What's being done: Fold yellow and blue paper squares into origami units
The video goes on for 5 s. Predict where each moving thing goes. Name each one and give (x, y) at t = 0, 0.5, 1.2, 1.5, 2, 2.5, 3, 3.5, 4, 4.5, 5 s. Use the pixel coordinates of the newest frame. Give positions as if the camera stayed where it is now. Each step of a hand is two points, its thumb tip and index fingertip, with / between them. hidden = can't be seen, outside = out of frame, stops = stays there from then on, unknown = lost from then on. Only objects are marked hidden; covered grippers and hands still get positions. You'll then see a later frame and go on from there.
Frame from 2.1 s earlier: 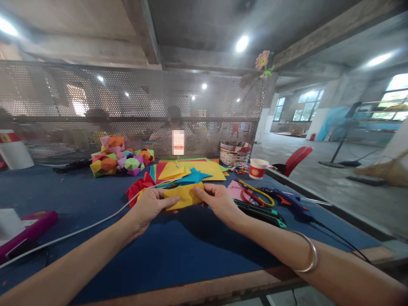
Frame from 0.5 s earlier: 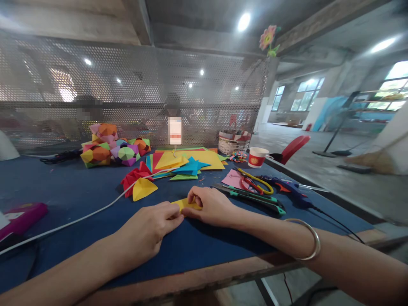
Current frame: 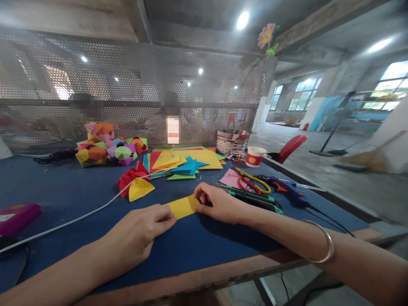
yellow paper square: (181, 207) (180, 208) (180, 208) (186, 204) (181, 208) (182, 209) (175, 209) (168, 207) (176, 206) (182, 211) (177, 207)
left hand: (151, 227)/(178, 227) (139, 229)/(169, 230) (140, 229)/(170, 230) (163, 216)/(186, 219) (152, 224)/(181, 226) (146, 222)/(168, 234) (173, 184)/(173, 183) (177, 188)/(178, 187) (171, 195)/(171, 185) (164, 212)/(182, 212) (168, 226)/(176, 235)
right hand: (195, 210)/(196, 201) (202, 206)/(188, 199) (215, 211)/(198, 217) (213, 210)/(197, 217) (214, 209)/(199, 217) (209, 199)/(201, 206) (178, 219)/(176, 199) (175, 202)/(177, 204) (196, 201)/(188, 208) (198, 216)/(194, 221) (187, 222)/(194, 219)

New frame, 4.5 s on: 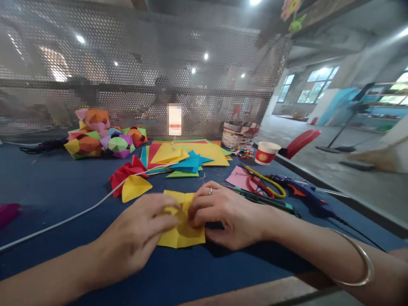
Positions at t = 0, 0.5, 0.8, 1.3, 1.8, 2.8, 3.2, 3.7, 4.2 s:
yellow paper square: (182, 220) (177, 214) (176, 213) (176, 214) (177, 213) (178, 214) (179, 215) (183, 215) (184, 214)
left hand: (160, 220)/(182, 221) (164, 239)/(174, 252) (168, 242)/(182, 246) (162, 241)/(179, 250) (174, 241)/(189, 242) (149, 228)/(174, 238) (159, 220)/(168, 232) (177, 217)/(172, 228) (178, 219)/(174, 226)
right hand: (202, 227)/(197, 234) (188, 234)/(197, 230) (183, 222)/(193, 224) (181, 224)/(192, 223) (184, 223)/(192, 222) (205, 216)/(194, 217) (198, 222)/(184, 237) (200, 241)/(180, 253) (199, 244)/(183, 253)

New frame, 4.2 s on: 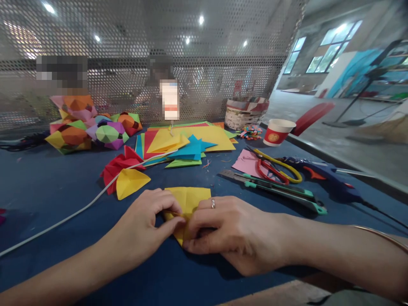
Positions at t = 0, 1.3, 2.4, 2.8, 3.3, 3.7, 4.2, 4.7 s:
yellow paper square: (187, 211) (186, 208) (184, 209) (184, 209) (190, 207) (185, 207) (185, 208) (196, 216)
left hand: (181, 217)/(177, 225) (175, 219)/(177, 225) (163, 202)/(163, 196) (112, 131)/(105, 127) (184, 214)/(192, 219) (161, 252)/(179, 229) (176, 252)/(181, 228) (154, 236)/(169, 214)
right hand: (206, 245)/(189, 257) (205, 248)/(176, 249) (209, 254)/(175, 252) (209, 254)/(175, 253) (208, 252)/(179, 251) (205, 260)/(174, 249) (205, 263)/(179, 256) (213, 204)/(183, 193)

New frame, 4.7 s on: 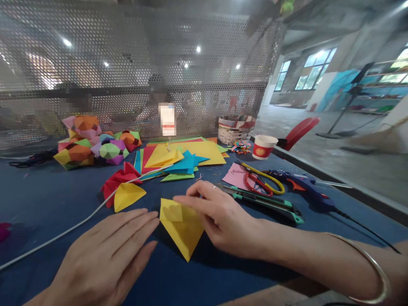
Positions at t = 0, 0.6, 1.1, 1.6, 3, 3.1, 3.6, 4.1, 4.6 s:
yellow paper square: (184, 225) (183, 222) (180, 217) (172, 219) (174, 237) (173, 237) (175, 235) (176, 232) (179, 233)
left hand: (146, 244)/(159, 223) (172, 288)/(202, 270) (158, 288)/(179, 242) (141, 250)/(155, 236) unknown
right hand: (199, 214)/(173, 204) (194, 199)/(189, 189) (201, 202)/(190, 210) (195, 215)/(177, 216) (177, 248)/(188, 241) (176, 248)/(188, 241) (178, 248)/(189, 241) (177, 255)/(189, 234) (194, 228)/(185, 215)

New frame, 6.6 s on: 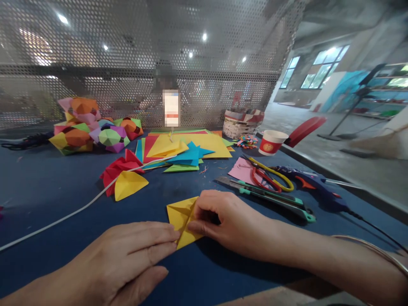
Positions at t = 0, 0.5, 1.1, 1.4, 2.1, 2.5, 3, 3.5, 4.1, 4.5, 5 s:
yellow paper square: (185, 221) (185, 220) (188, 221) (189, 220) (190, 222) (186, 214) (167, 185) (163, 176) (165, 171) (162, 176) (162, 179)
left hand: (158, 268)/(180, 244) (160, 268)/(176, 244) (169, 268)/(192, 247) (166, 266)/(187, 251) (184, 212)/(188, 197) (190, 192)/(181, 194) (161, 167)/(161, 166) (161, 173)/(161, 173) (158, 167)/(160, 163) unknown
right hand: (189, 227)/(200, 228) (190, 223)/(199, 228) (188, 238)/(193, 214) (198, 235)/(198, 210) (209, 234)/(199, 208) (200, 232)/(195, 196) (171, 185)/(175, 186) (166, 179)/(169, 172) (171, 172)/(174, 166) (168, 177)/(170, 169) (165, 179)/(167, 170)

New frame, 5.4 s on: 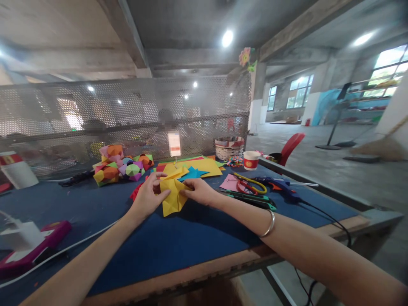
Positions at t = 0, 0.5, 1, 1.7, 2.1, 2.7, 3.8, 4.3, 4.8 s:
yellow paper square: (174, 193) (174, 195) (175, 198) (174, 199) (176, 199) (175, 200) (176, 192) (177, 183) (177, 182)
left hand: (171, 184)/(170, 178) (174, 187)/(175, 180) (174, 187)/(173, 183) (176, 190)/(176, 183) (175, 190)/(174, 183) (175, 190)/(173, 183) (173, 186)/(171, 180) (170, 187)/(169, 187) (169, 186)/(169, 186)

